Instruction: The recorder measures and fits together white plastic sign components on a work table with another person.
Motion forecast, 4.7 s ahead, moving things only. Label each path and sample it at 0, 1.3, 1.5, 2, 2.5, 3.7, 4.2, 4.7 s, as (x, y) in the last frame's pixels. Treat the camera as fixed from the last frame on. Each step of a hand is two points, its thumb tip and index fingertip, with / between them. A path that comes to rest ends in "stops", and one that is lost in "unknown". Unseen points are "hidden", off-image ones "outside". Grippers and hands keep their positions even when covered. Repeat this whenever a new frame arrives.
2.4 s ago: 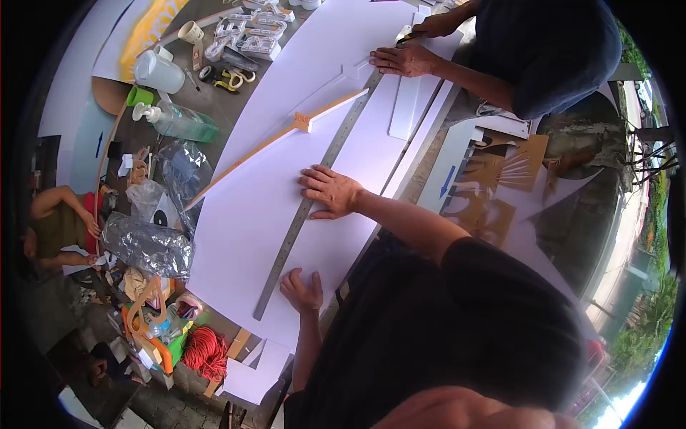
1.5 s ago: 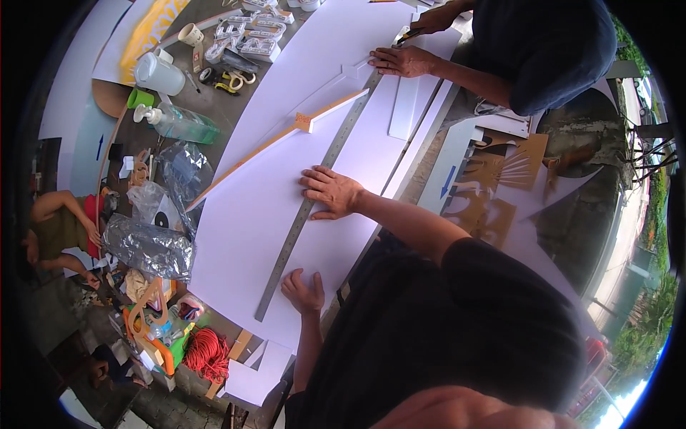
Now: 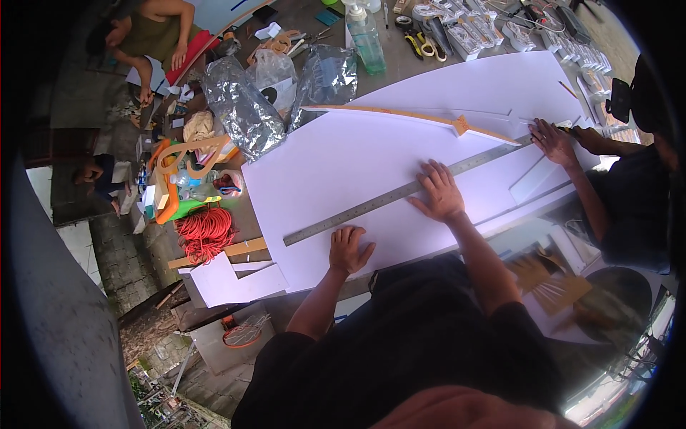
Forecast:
long steel ruler: (413, 188) (425, 182) stops

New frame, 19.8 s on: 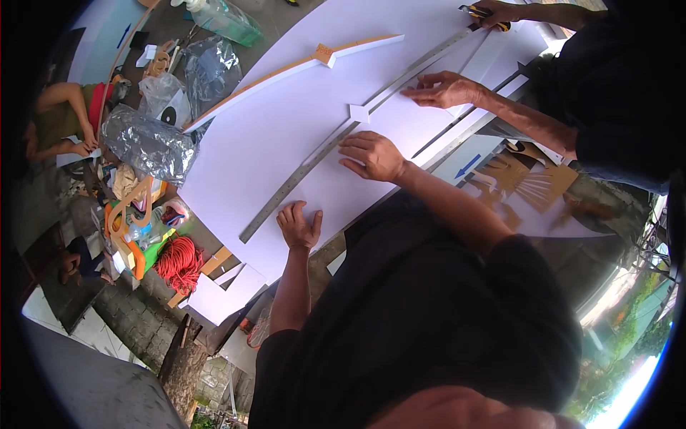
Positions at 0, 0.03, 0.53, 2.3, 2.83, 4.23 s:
right hand: (346, 157)/(345, 147) (349, 162)/(348, 153) (379, 173)/(376, 159) stops

